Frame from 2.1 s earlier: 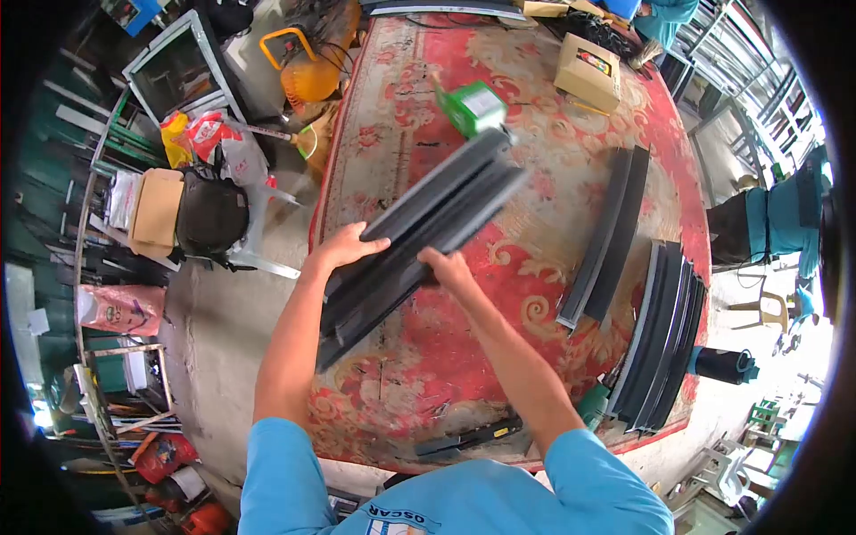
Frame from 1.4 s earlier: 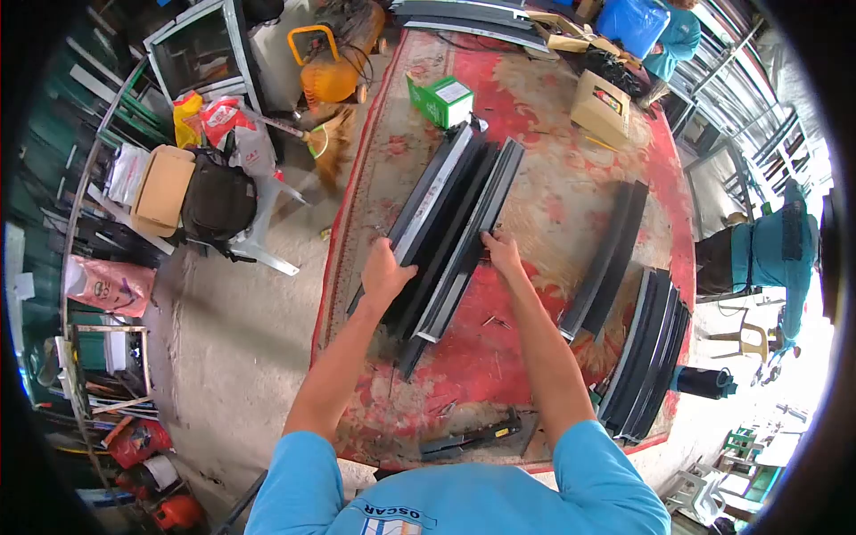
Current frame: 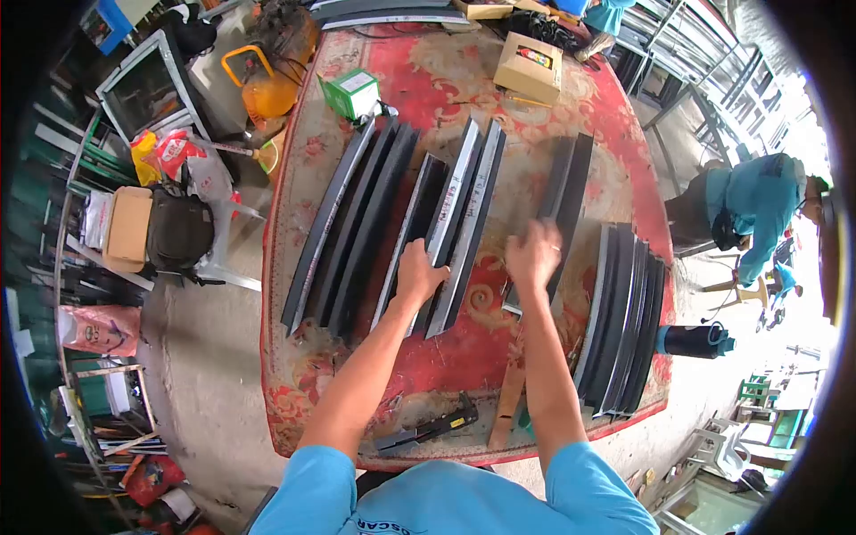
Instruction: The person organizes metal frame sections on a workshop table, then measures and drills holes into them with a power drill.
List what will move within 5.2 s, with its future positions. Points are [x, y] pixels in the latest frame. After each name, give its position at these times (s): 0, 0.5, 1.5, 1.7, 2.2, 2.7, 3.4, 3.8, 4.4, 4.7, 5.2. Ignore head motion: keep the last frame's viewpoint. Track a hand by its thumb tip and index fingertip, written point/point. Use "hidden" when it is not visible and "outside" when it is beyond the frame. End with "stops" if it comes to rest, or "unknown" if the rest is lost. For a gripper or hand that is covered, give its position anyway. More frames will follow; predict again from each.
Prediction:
dark metal frame section: [412, 234] [412, 234] [392, 260] [392, 259] [527, 183] [542, 230] stops
dark metal frame section: [447, 214] [466, 203] [422, 185] [422, 185] [422, 185] [422, 185] [422, 185] [422, 185] hidden hidden hidden
dark metal frame section: [376, 227] [376, 227] [376, 227] [376, 227] [372, 218] [384, 217] [414, 226] [435, 227] [439, 188] [442, 198] [442, 198]
dark metal frame section: [353, 221] [353, 221] [353, 221] [353, 221] [353, 221] [359, 221] [366, 221] [378, 222] [414, 196] stops
dark metal frame section: [325, 222] [325, 222] [325, 222] [325, 222] [325, 222] [325, 222] [325, 222] [325, 222] [325, 222] [348, 187] [390, 206]
left hand: [447, 269]/[425, 247] [473, 255]/[442, 218] [400, 293]/[384, 275] [397, 288]/[385, 274] [357, 264]/[331, 238] [381, 253]/[364, 246] [361, 242]/[347, 236] [369, 247]/[360, 243] [393, 204]/[385, 192] [335, 227]/[326, 219] [404, 209]/[385, 198]
right hand: [515, 238]/[536, 223] [505, 261]/[545, 241] [402, 321]/[400, 311] [400, 325]/[403, 304] [529, 217]/[526, 223] [464, 247]/[467, 231] [406, 251]/[424, 217] [445, 237]/[434, 233] [443, 197]/[451, 187] [466, 291]/[463, 283] [492, 397]/[487, 386]

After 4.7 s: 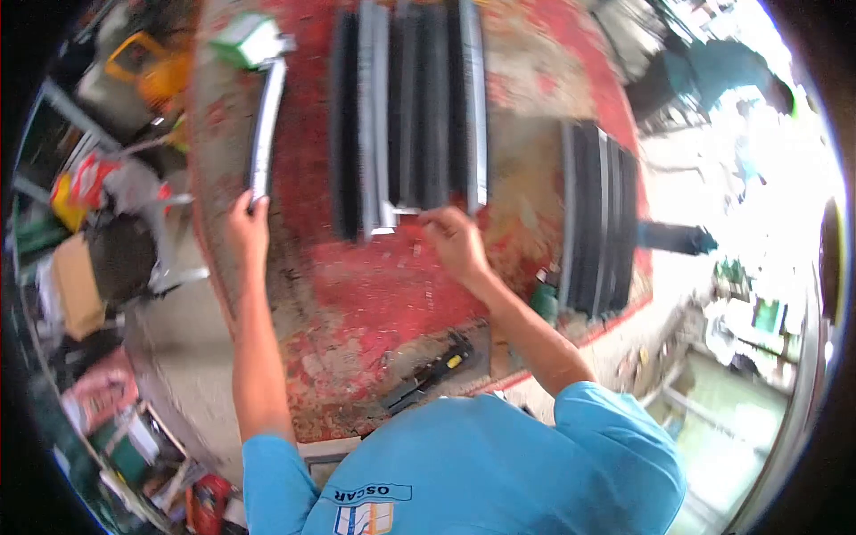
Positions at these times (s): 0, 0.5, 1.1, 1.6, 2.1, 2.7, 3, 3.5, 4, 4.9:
green power drill: [544, 300] [544, 300] [532, 317] [559, 373] [580, 408] [570, 364] [548, 342] [532, 328] stops
black hand riveter: [431, 373] [431, 373] [439, 360] [426, 346] [398, 360] stops
brown wooden strip: [500, 348] [500, 348] [500, 348] [500, 348] [513, 339] [479, 359] [453, 365] [450, 362] [455, 363] [466, 350]
dark metal frame section: [265, 147] [316, 152] [315, 167] stops
left hand: [264, 197]/[252, 190] [334, 151]/[310, 144] [446, 379]/[434, 359] [445, 367]/[432, 350] [500, 368]/[493, 339] [452, 380]/[446, 367] [425, 383]/[423, 367] [425, 384]/[419, 371] [427, 388]/[428, 372] [441, 373]/[436, 357]
right hand: [430, 228]/[424, 220] [486, 338]/[477, 327] [525, 355]/[557, 316] [563, 412]/[579, 370] [577, 443]/[594, 404] [576, 398]/[586, 355] [554, 374]/[567, 339] [537, 358]/[543, 334] [575, 358]/[577, 345] [624, 283]/[624, 280]

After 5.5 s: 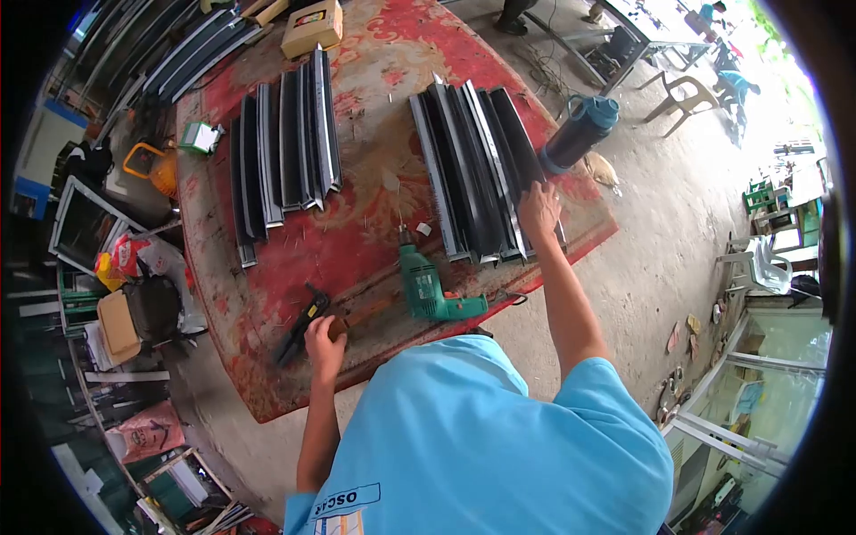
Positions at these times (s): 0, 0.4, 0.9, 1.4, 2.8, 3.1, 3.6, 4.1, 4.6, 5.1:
green power drill: [421, 282] [421, 282] [421, 282] [421, 282] [418, 280] [428, 270] [403, 345] [362, 382] [362, 381] [352, 377]
dark metal frame section: [326, 118] [326, 118] [326, 118] [318, 120] [283, 372] [287, 383] stops
left hand: [342, 336]/[333, 318] [330, 348]/[313, 332] [336, 347]/[314, 333] [308, 384]/[303, 378] [313, 373]/[309, 344] [329, 380]/[321, 357] [338, 377]/[320, 358] stops
right hand: [523, 195]/[534, 185] [516, 196]/[518, 185] [389, 215]/[392, 212] [329, 170]/[332, 169] [427, 314]/[423, 266] [431, 301]/[440, 257] [403, 379]/[411, 333] [363, 409]/[366, 364] [363, 408]/[365, 364] [356, 404]/[351, 360]

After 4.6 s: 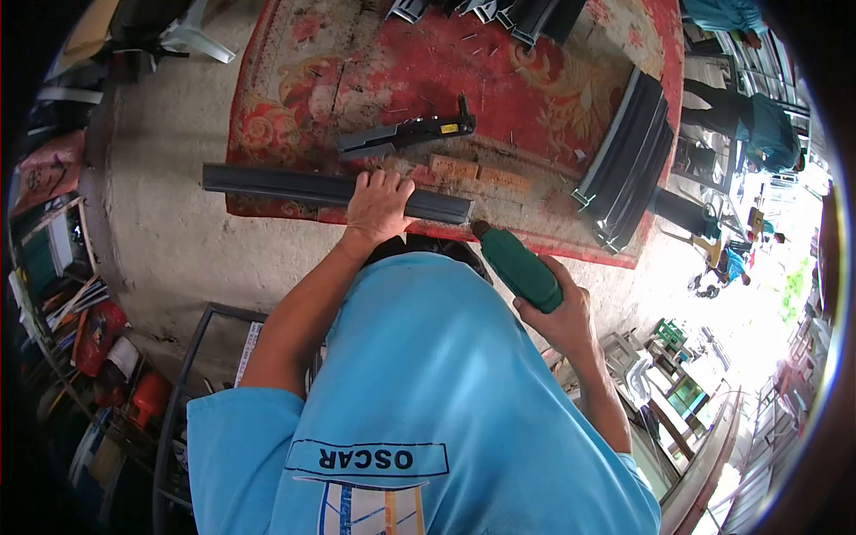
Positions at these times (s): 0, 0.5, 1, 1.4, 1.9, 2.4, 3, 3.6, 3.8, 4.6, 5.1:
green power drill: [519, 267] [512, 257] [511, 245] [510, 240] [521, 240] [518, 240] [516, 225] [511, 212] [509, 213] [574, 268] [574, 273]
dark metal frame section: [337, 191] [330, 186] [325, 184] [322, 184] [327, 188] [324, 189] [325, 186] [319, 184] [317, 187] [304, 178] [402, 220]
left hand: [412, 215]/[406, 189] [413, 216]/[406, 187] [412, 217]/[407, 185] [412, 216]/[406, 182] [414, 218]/[409, 185] [413, 218]/[408, 184] [413, 218]/[409, 183] [413, 214]/[409, 175] [416, 219]/[409, 179] [185, 121]/[197, 119] [360, 231]/[341, 209]
right hand: [521, 302]/[541, 255] [517, 295]/[532, 243] [528, 286]/[527, 222] [524, 281]/[522, 221] [528, 280]/[540, 226] [525, 277]/[535, 224] [528, 260]/[532, 208] [532, 247]/[521, 192] [524, 248]/[524, 195] [582, 302]/[596, 259] [577, 306]/[592, 268]

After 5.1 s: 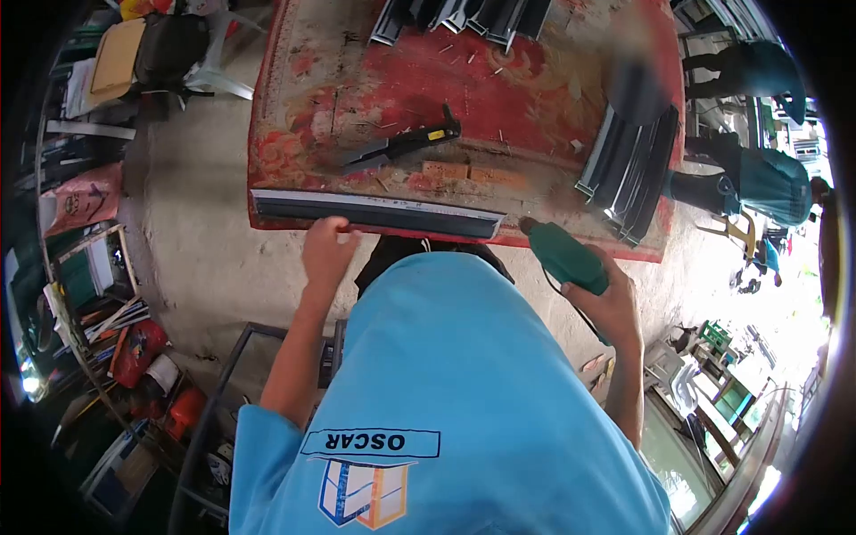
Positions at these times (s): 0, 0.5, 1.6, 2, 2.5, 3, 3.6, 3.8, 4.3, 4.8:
green power drill: [566, 257] [547, 271] [539, 238] [541, 245] [536, 257] [539, 246] [532, 242] [531, 241] [532, 242] [527, 248]
left hand: [362, 236]/[345, 217] [443, 230]/[438, 199] stops
right hand: [567, 289]/[584, 250] [547, 302]/[569, 260] [546, 265]/[557, 226] [547, 272]/[560, 236] [538, 287]/[557, 244] [544, 275]/[559, 233] [538, 273]/[553, 232] [536, 271]/[551, 229] [539, 274]/[554, 232] [533, 283]/[545, 232]

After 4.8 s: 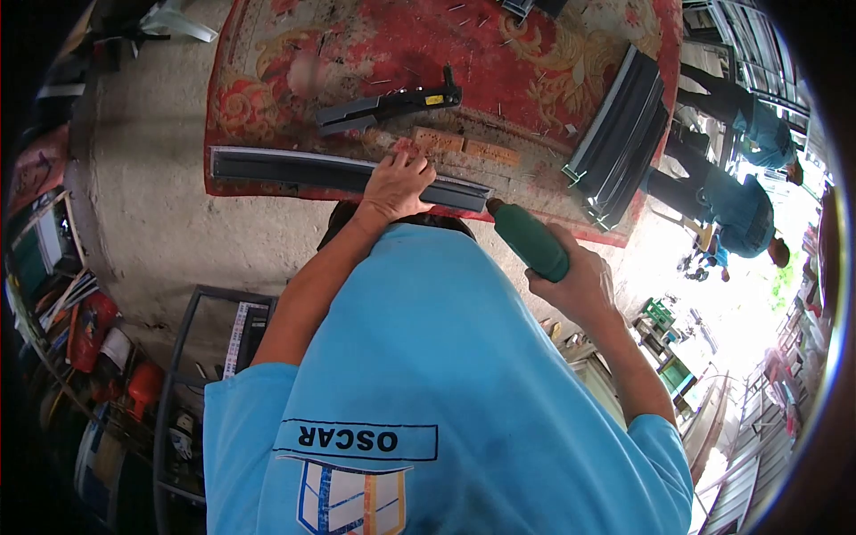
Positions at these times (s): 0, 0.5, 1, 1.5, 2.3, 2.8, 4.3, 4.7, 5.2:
green power drill: [530, 241] [525, 237] [543, 244] [532, 260] [530, 257] [529, 255] [507, 256] [522, 254] [562, 216]
right hand: [534, 278]/[549, 226] [534, 277]/[544, 217] [547, 276]/[562, 233] [533, 293]/[552, 249] [533, 289]/[551, 244] [532, 291]/[550, 249] [521, 296]/[525, 234] [525, 288]/[544, 241] [548, 252]/[585, 223]

